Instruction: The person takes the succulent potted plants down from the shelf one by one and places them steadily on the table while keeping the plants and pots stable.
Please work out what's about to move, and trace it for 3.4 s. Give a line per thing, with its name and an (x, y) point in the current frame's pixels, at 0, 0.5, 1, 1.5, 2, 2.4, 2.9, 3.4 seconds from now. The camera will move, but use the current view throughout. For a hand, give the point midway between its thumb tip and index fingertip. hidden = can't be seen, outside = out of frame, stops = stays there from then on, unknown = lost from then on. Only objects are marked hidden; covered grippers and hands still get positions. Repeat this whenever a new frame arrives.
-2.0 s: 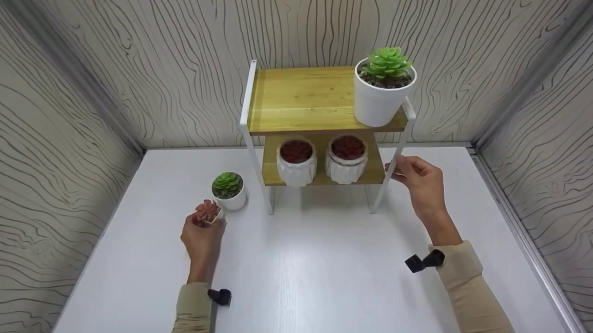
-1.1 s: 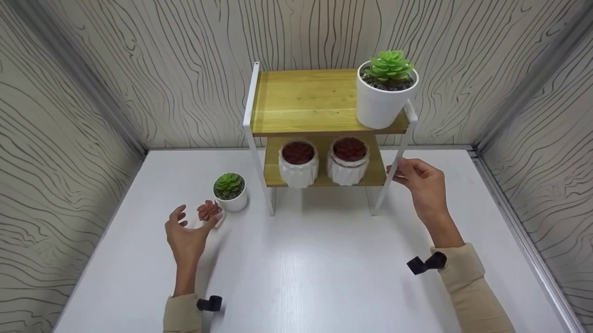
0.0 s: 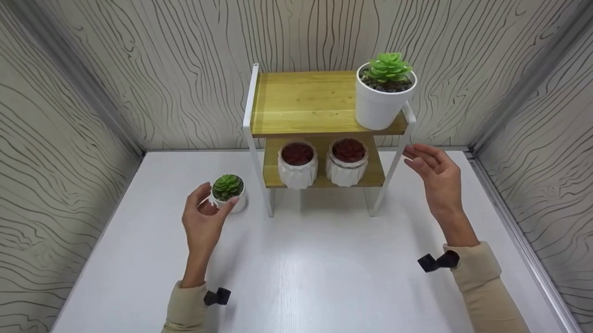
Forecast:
left hand: (229, 199) (236, 189) (248, 183) (255, 178) (263, 172) (265, 172) (269, 169) (265, 162)
right hand: (418, 160) (420, 153) (421, 139) (423, 128) (420, 111) (409, 98) (401, 91) (390, 89)

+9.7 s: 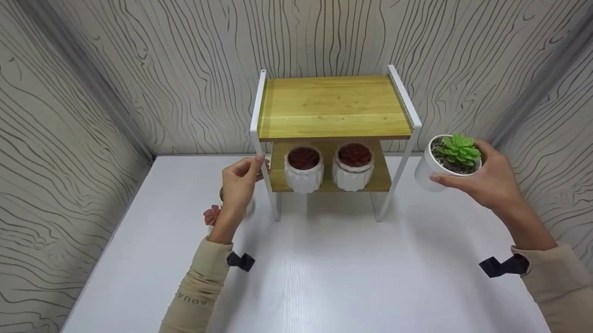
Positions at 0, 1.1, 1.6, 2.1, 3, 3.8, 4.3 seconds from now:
green succulent in tall white pot: (450, 161) (425, 170) (420, 177) (415, 184) (416, 190) stops
right hand: (453, 168) (430, 176) (426, 184) (421, 190) (421, 194) (422, 194) (428, 192)

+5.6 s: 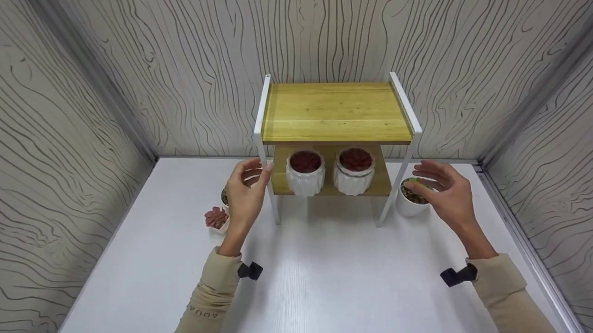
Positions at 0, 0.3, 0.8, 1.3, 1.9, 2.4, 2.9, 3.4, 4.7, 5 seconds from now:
left hand: (273, 172) (272, 174) (285, 179) (305, 184) (309, 183) (313, 177) (311, 176) (310, 172) (315, 172) (317, 173)
right hand: (421, 182) (418, 175) (417, 170) (412, 171) stops

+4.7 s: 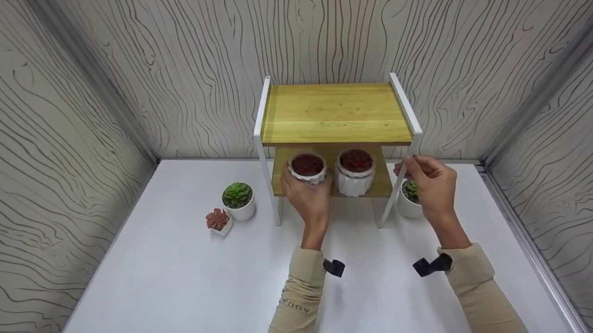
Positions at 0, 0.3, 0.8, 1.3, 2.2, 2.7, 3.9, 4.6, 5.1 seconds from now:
red succulent in ribbed white pot: (308, 173) (310, 175) (310, 183) (310, 194) (291, 212) (274, 219) (252, 226) stops
left hand: (315, 173) (318, 174) (322, 186) (324, 197) (305, 217) (290, 224) (268, 234) stops

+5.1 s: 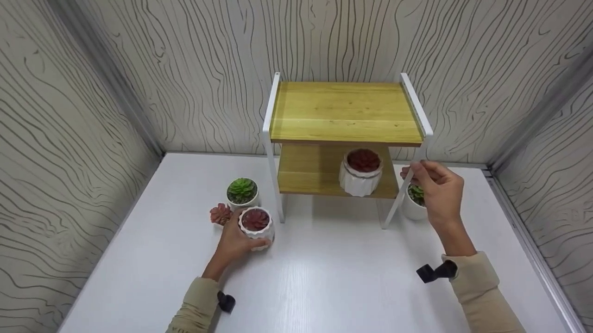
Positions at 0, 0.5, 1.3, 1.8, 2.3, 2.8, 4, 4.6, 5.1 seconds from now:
left hand: (268, 233) (268, 234) (267, 236) (265, 235) (266, 233) (268, 228) (274, 185) (277, 173) (278, 171)
right hand: (418, 173) (418, 172) (418, 173) (418, 173) (418, 175) (417, 175) (430, 178) (408, 189) (378, 189)

